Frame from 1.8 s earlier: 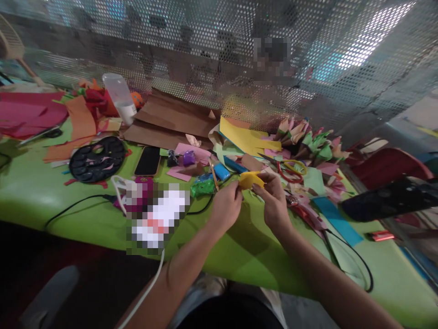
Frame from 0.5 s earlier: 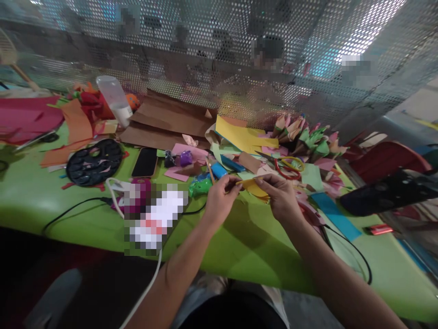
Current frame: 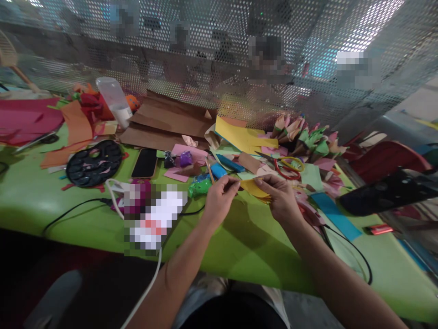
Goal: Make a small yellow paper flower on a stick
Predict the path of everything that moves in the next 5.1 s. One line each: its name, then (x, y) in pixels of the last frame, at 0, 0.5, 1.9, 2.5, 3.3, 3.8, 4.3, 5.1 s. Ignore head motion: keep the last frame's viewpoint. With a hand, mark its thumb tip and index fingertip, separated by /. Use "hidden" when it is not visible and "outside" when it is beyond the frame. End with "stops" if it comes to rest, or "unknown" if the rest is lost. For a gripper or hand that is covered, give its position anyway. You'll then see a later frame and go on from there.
folded yellow paper petal: (250, 185) (249, 186) (227, 176) (241, 188) (239, 185) (242, 186) (248, 198) (259, 202)
folded yellow paper petal: (259, 191) (258, 192) (242, 197) (241, 222) stops
pink hot glue gun: (307, 209) (307, 209) (307, 209) (307, 209) (304, 204) (303, 202) (317, 195) (290, 189)
left hand: (241, 183)/(240, 187) (240, 181)/(238, 185) (219, 171)/(216, 173) (236, 179)/(232, 179) (233, 178)/(227, 179) (236, 178)/(230, 180) (244, 186)/(241, 187) (255, 193)/(255, 192)
right hand: (255, 181)/(256, 184) (253, 182)/(255, 183) (243, 195)/(247, 197) (242, 191)/(249, 197) (269, 190)/(265, 189) (305, 210)/(305, 206) (312, 204)/(316, 197) (284, 202)/(289, 196)

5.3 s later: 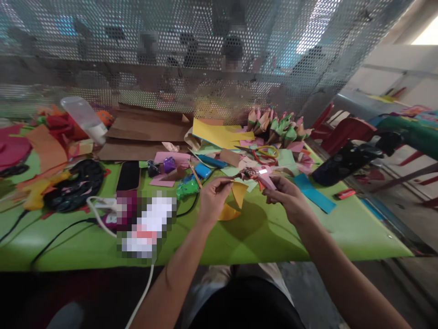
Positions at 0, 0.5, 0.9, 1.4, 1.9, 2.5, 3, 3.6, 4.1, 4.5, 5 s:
folded yellow paper petal: (239, 192) (217, 183) (217, 182) (223, 185) (232, 193) (225, 188) stops
pink hot glue gun: (264, 176) (272, 173) (279, 166) (257, 169) (256, 178) (257, 176) (252, 180) stops
left hand: (233, 184)/(234, 183) (210, 176)/(208, 177) (209, 177)/(209, 179) (213, 179)/(214, 181) (225, 184)/(224, 187) (218, 185)/(217, 189) stops
right hand: (262, 189)/(265, 182) (268, 186)/(273, 178) (274, 179)/(275, 173) (253, 182)/(251, 180) (238, 189)/(242, 187) (248, 182)/(246, 191) (244, 189)/(246, 197) stops

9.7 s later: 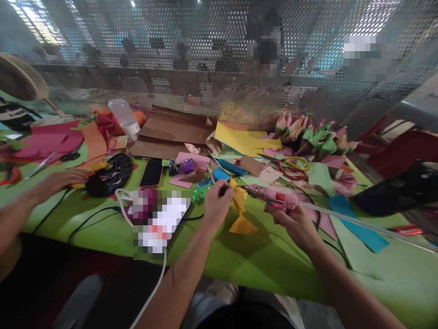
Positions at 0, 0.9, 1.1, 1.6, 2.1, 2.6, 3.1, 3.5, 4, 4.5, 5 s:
folded yellow paper petal: (240, 196) (239, 195) (236, 195) (239, 196) (233, 191) (234, 191) (231, 189) (232, 189) (229, 183) stops
pink hot glue gun: (276, 196) (277, 195) (278, 196) (279, 197) (278, 196) (280, 196) (280, 195) (282, 195) (300, 187) (293, 201) (304, 208)
left hand: (231, 190)/(227, 196) (232, 189)/(227, 197) (229, 187)/(226, 195) (230, 187)/(227, 195) (226, 185)/(224, 193) (227, 185)/(224, 193) (225, 184)/(222, 191) (224, 184)/(222, 192) (222, 178)/(219, 184) stops
right hand: (265, 206)/(266, 212) (266, 205)/(268, 214) (265, 206)/(269, 213) (267, 205)/(271, 216) (266, 204)/(269, 214) (268, 203)/(272, 216) (268, 203)/(272, 214) (269, 203)/(272, 214) (285, 192)/(286, 201) (287, 201)/(296, 208) (246, 222)/(243, 214)

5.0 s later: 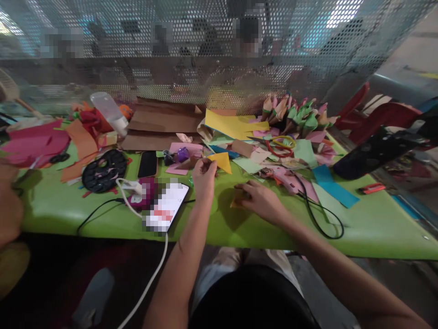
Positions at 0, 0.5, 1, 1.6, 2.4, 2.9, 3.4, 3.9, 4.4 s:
folded yellow paper petal: (222, 162) (229, 164) (231, 165) (234, 165) (236, 165) (236, 166) stops
folded yellow paper petal: (236, 202) (245, 175) (238, 170) (241, 170) (242, 170) (243, 170) stops
left hand: (216, 161)/(213, 164) (223, 163)/(220, 167) (229, 164)/(223, 166) (231, 165)/(228, 167) (235, 165)/(228, 168) (235, 164)/(228, 167) (235, 165)/(229, 168) (235, 164)/(230, 168) (232, 163)/(227, 166)
right hand: (240, 198)/(237, 192) (244, 178)/(245, 177) (236, 164)/(238, 167) (237, 163)/(240, 168) (239, 164)/(242, 168) (240, 162)/(248, 164) (240, 161)/(250, 163) (240, 163)/(241, 164) (240, 163)/(241, 165)

